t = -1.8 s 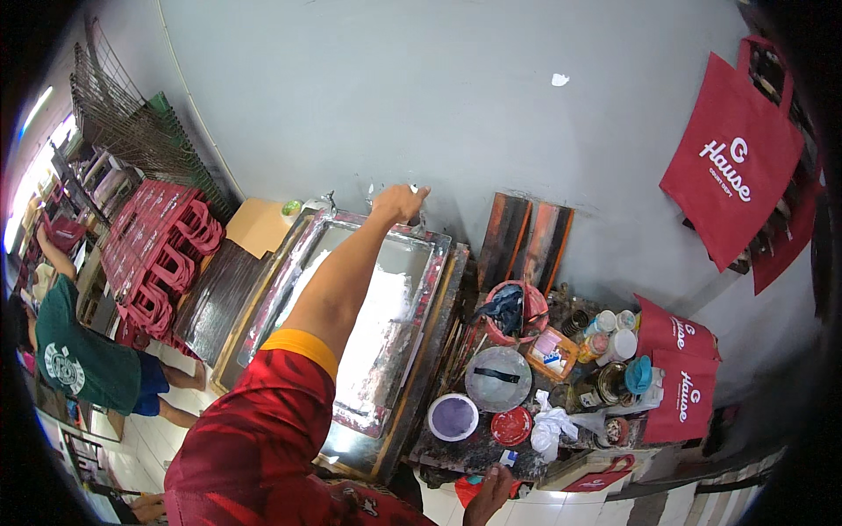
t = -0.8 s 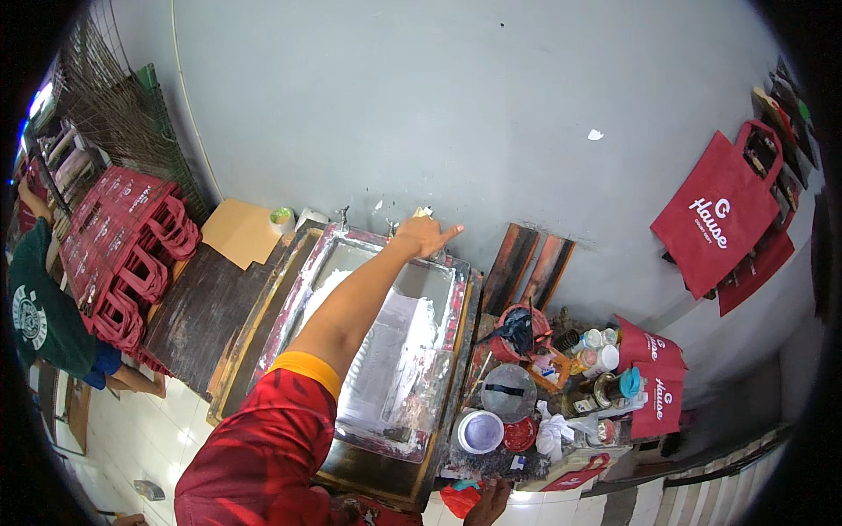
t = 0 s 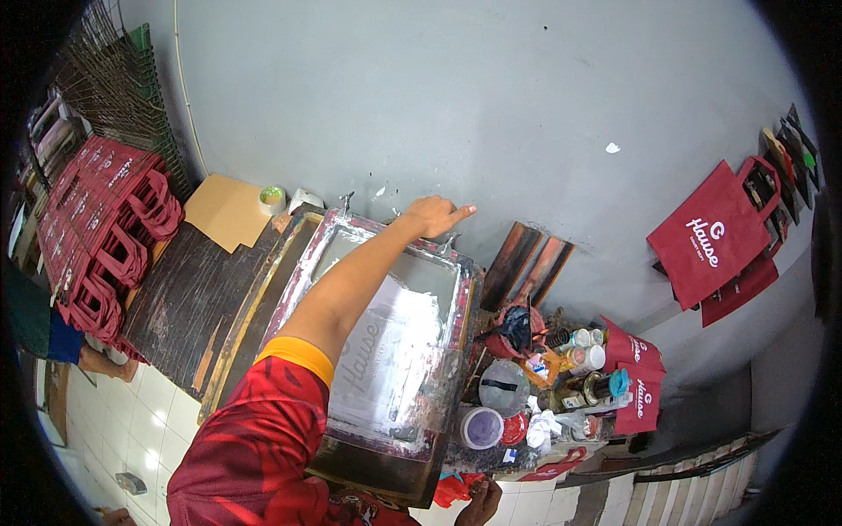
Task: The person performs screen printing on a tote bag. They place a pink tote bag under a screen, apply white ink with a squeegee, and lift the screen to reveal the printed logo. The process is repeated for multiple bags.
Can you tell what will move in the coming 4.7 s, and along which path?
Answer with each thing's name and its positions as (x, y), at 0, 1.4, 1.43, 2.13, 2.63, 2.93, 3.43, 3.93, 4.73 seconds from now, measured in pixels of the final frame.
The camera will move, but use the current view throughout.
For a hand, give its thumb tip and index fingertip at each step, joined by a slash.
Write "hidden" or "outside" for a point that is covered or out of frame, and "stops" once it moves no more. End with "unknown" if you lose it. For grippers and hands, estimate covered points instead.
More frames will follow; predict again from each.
thin dark strip: hidden hidden hidden (537, 323) (582, 314) (487, 400) (412, 255) (362, 239) (495, 239)
left hand: (475, 210)/(440, 228) (504, 273)/(493, 266) (508, 286)/(502, 277) (522, 319)/(517, 319) (563, 318)/(571, 307) (497, 401)/(515, 383) (240, 334)/(237, 318) stops
right hand: (485, 484)/(487, 477) (485, 490)/(487, 481) (485, 489)/(486, 481) (496, 474)/(494, 470) (560, 451)/(559, 439) (465, 424)/(453, 419) (408, 257)/(397, 258) (364, 236)/(354, 241) (486, 259)/(480, 251)

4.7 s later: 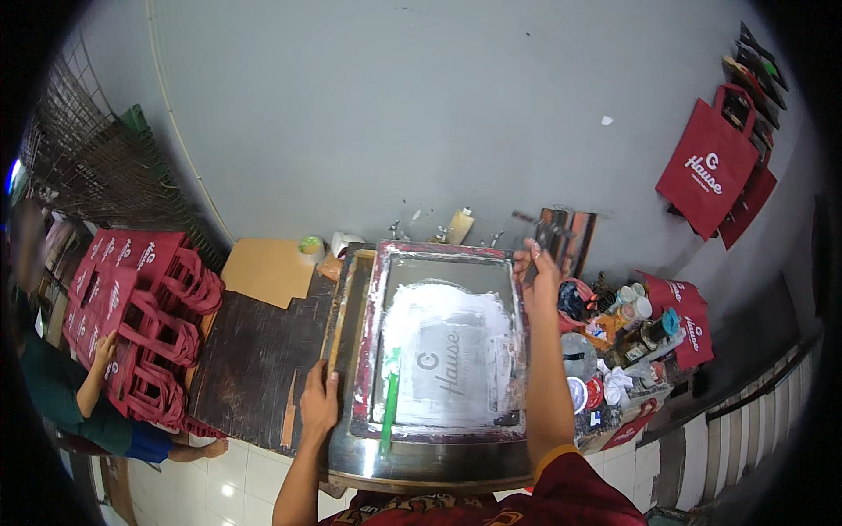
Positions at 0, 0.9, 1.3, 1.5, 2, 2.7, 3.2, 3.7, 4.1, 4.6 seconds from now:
ink-covered printing screen with green spatula and squeegee: (441, 342) (441, 342) (443, 347) (444, 349) (453, 349) (431, 351) (403, 338) stops
thin dark strip: (537, 229) (580, 277) hidden hidden hidden hidden hidden hidden hidden hidden
left hand: (331, 374)/(321, 361) (322, 373)/(316, 365) (337, 383)/(332, 368) (350, 388)/(349, 383) (350, 351)/(372, 363) (350, 378)/(365, 380) (347, 390)/(363, 390) (353, 398)/(367, 402) (358, 405)/(362, 398) (365, 410)/(367, 403)
right hand: (534, 248)/(526, 242) (583, 267)/(582, 276) (565, 362)/(556, 375) (558, 390)/(545, 407) (571, 376)/(549, 376) (546, 359)/(532, 358) (504, 307)/(483, 316) (490, 296)/(474, 301) (486, 290)/(468, 296) (472, 284)/(453, 294)

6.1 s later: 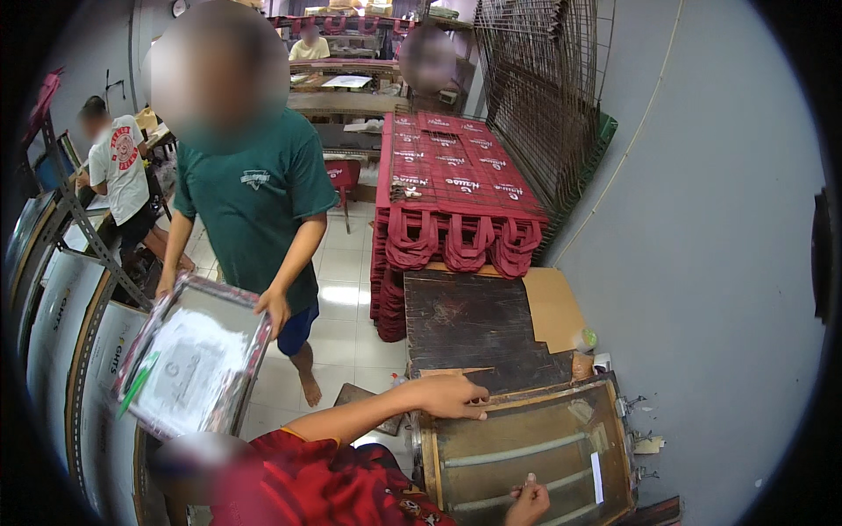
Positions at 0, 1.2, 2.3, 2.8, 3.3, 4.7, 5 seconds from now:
left hand: (484, 419)/(480, 401) (488, 459)/(508, 447) (500, 453)/(519, 438) (508, 452)/(520, 439) (507, 447)/(518, 436) (320, 446)/(337, 425) (220, 413)/(210, 411)
right hand: (523, 480)/(518, 486) (476, 493)/(474, 503) (487, 489)/(466, 495) (476, 489)/(464, 497) (472, 487)/(456, 488) (437, 493)/(431, 498) (434, 501)/(429, 509)

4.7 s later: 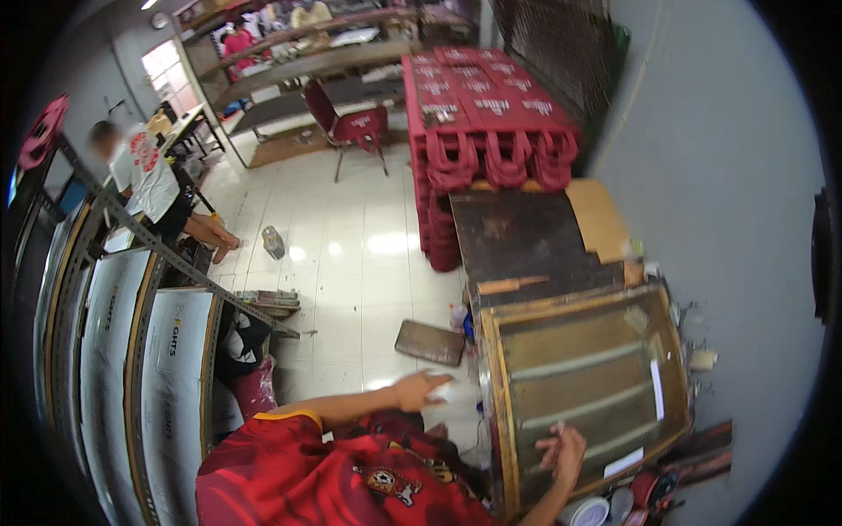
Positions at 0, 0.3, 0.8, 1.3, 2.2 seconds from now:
left hand: (445, 402)/(455, 379) (317, 389)/(304, 389) (307, 325)/(306, 327) (299, 330)/(299, 334) (293, 322)/(289, 330)
right hand: (562, 425)/(554, 431) (559, 433)/(553, 440) (532, 426)/(548, 426) stops

